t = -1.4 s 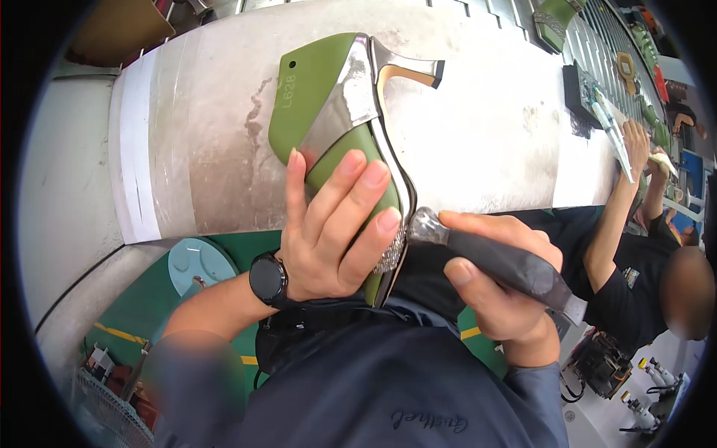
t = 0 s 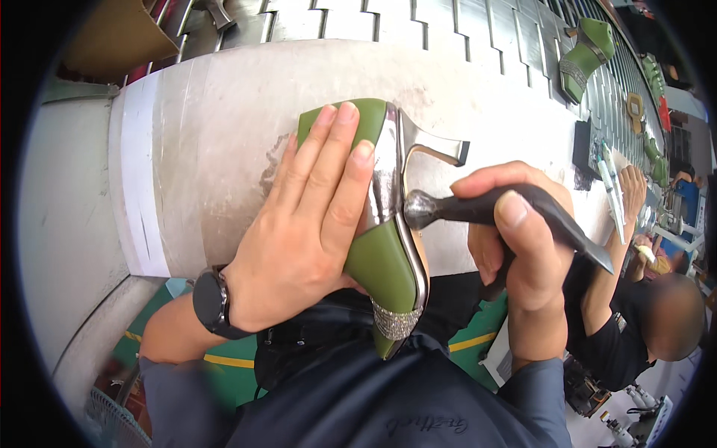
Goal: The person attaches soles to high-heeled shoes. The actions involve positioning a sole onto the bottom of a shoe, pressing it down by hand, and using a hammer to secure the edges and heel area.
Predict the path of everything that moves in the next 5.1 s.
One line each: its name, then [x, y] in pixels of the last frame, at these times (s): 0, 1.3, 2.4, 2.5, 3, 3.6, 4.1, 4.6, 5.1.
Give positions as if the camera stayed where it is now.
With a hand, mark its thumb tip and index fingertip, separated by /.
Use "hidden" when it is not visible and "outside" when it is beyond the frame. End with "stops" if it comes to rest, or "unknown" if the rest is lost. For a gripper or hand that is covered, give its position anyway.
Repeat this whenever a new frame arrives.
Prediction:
high-heeled shoe on green last: [375, 218] [398, 248] [396, 255] [408, 252] [418, 286] [546, 23] [561, 35] stops
black cobbler's hammer: [510, 211] [504, 193] [534, 234] [576, 294] [507, 177] [553, 166] stops
tan sole with silver heel: [218, 13] [218, 13] [218, 13] [218, 13] [218, 13] [218, 13] [218, 13] outside [603, 155]
left hand: [361, 257]/[373, 135] [362, 255]/[456, 178] [380, 254]/[435, 215] [385, 256]/[441, 216] [435, 249]/[443, 115] [411, 246]/[423, 199] [318, 27]/outside outside [455, 55]/[500, 39]
right hand: [495, 195]/[461, 188] [517, 196]/[476, 191] [569, 303]/[534, 259] [591, 334]/[562, 285] [506, 242]/[565, 206] [543, 25]/[547, 31] [507, 167]/[528, 141] [536, 148]/[547, 133] [530, 137]/[522, 114]

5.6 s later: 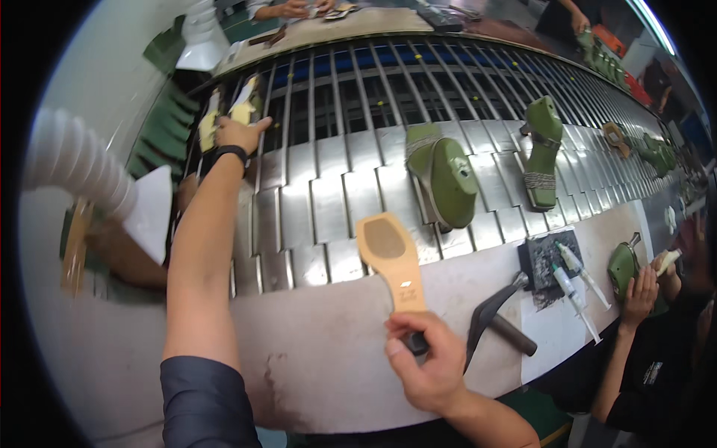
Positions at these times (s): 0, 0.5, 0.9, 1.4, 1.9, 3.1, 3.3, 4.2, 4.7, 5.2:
tan sole with silver heel: [398, 272] [393, 280] [381, 322] [368, 329] [360, 343] outside outside outside outside outside
silver-strapped shoe upper on green last: [243, 103] [236, 123] [244, 281] [251, 390] [210, 404] outside outside outside outside outside
left hand: [267, 118]/[222, 120] [249, 150]/[208, 129] [254, 335]/[187, 295] [231, 420]/[203, 400] [141, 413]/[147, 373] outside/[208, 430] outside unknown
right hand: [388, 342]/[395, 317] [381, 322]/[383, 313] [372, 328]/[384, 343] [379, 321]/[390, 334] [379, 328]/[390, 345] outside/[406, 443] outside outside outside outside

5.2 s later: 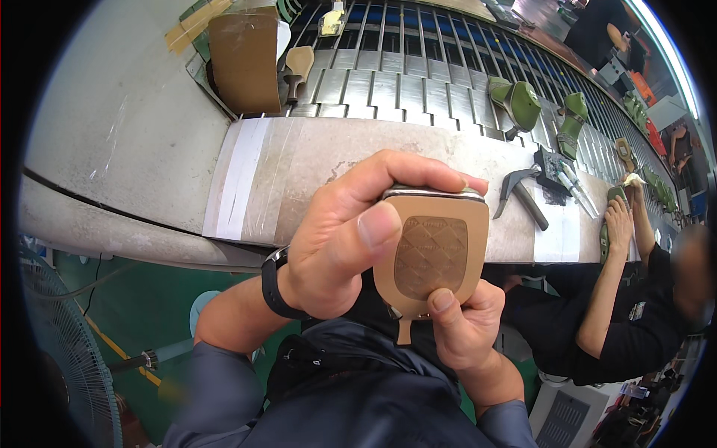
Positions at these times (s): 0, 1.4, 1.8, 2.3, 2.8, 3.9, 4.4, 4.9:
tan sole with silver heel: [429, 260] [476, 200] [465, 212] [379, 246] [314, 246] [469, 263] [390, 231] [390, 238]
silver-strapped shoe upper on green last: [414, 215] [431, 198] [422, 206] [370, 209] [346, 220] [455, 227] [382, 220] [369, 207]
left hand: [389, 208]/[452, 176] [456, 172]/[459, 110] [441, 165]/[454, 129] [312, 162]/[360, 160] [262, 175]/[293, 160] [317, 164]/[365, 170] [332, 111]/[382, 147] [331, 122]/[393, 150]
right hand: [431, 287]/[415, 285] [502, 195]/[466, 186] [485, 221]/[452, 211] [420, 273]/[407, 277] [350, 266]/[359, 273] [549, 214]/[531, 193] [426, 266]/[441, 236] [391, 225]/[398, 196]

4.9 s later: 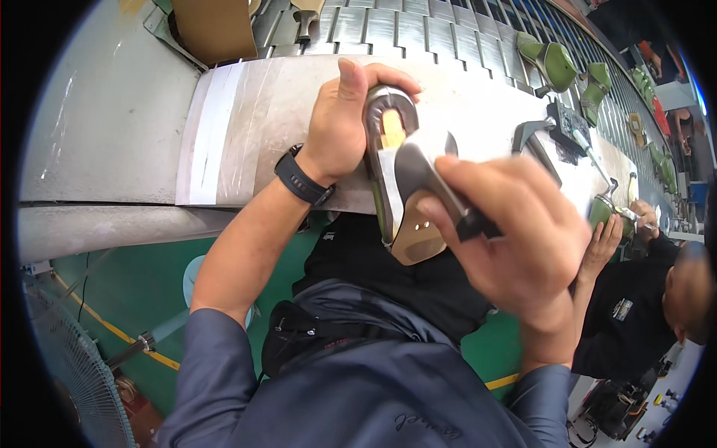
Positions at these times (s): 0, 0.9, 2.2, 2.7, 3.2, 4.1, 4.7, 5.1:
tan sole with silver heel: [423, 207] [408, 194] [451, 167] [455, 168] [452, 166] [448, 170] [427, 163] [412, 183]
silver-strapped shoe upper on green last: [388, 162] [395, 164] [418, 159] [423, 161] [422, 162] [416, 162] [425, 148] [416, 148]
left hand: [340, 52]/[414, 91] [362, 80]/[435, 115] [447, 51]/[460, 82] [455, 55]/[464, 82] [453, 52]/[462, 81] [446, 58]/[454, 79] [368, 125]/[373, 90] [386, 196]/[373, 164]
right hand: [429, 192]/[447, 156] [416, 159]/[424, 136] [445, 106]/[471, 103] [430, 113]/[439, 105] [426, 126]/[433, 135] [429, 135]/[435, 121] [442, 177]/[459, 125] [441, 174]/[461, 125]

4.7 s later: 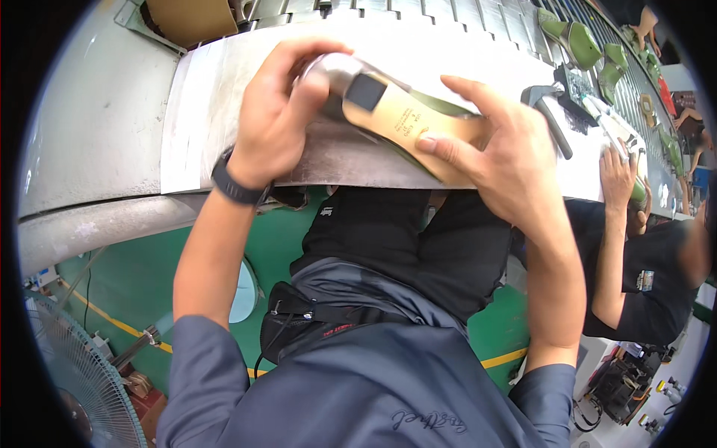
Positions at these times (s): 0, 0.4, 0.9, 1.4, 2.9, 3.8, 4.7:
black cobbler's hammer: [540, 106] [540, 106] [540, 106] [540, 106] [533, 175] [564, 144] [538, 184]
tan sole with silver heel: [412, 123] [398, 147] [407, 146] [417, 139] [482, 143] [489, 135] [481, 139]
silver-strapped shoe upper on green last: [409, 106] [400, 107] [411, 106] [414, 103] [463, 128] [470, 121] [461, 124]
left hand: [335, 81]/[345, 46] [369, 164]/[352, 129] [383, 142]/[365, 129] [399, 142]/[375, 123] [464, 153]/[506, 81] [454, 163]/[499, 72] [454, 161]/[499, 67]
right hand: [432, 140]/[451, 82] [431, 137]/[451, 79] [426, 131]/[447, 80] [426, 133]/[444, 77] [526, 154]/[517, 135] [537, 128]/[534, 101] [501, 164]/[519, 124]

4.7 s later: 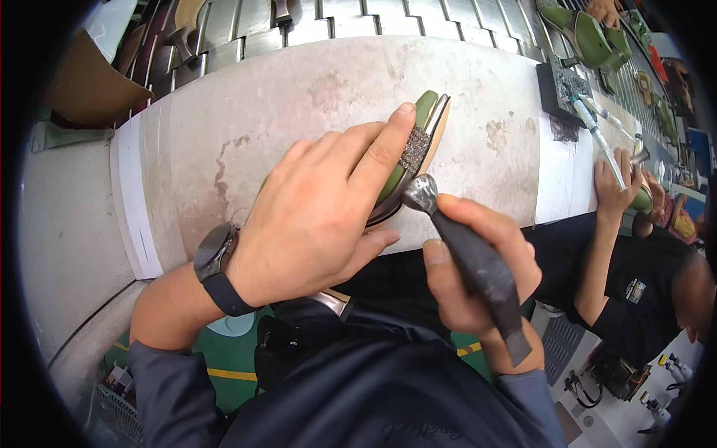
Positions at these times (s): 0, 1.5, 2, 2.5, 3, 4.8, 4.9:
black cobbler's hammer: [476, 260] [390, 320] [519, 245] [519, 132] outside [421, 345] [410, 368]
tan sole with silver heel: [398, 211] [372, 222] [390, 214] [390, 171] [483, 286] [349, 219] [352, 218]
silver-strapped shoe upper on green last: [370, 196] [346, 196] [366, 189] [349, 152] [403, 284] [293, 209] [294, 209]
left hand: [375, 228]/[417, 102] [363, 173]/[368, 131] [411, 196]/[405, 107] [419, 169]/[381, 40] [469, 290]/[583, 174] [340, 255]/[328, 243] [338, 254]/[328, 241]
right hand: [424, 243]/[444, 196] [357, 284]/[355, 242] [461, 208]/[462, 175] [486, 101]/[473, 102] outside/[561, 357] [395, 323]/[381, 280] [383, 340]/[370, 309]

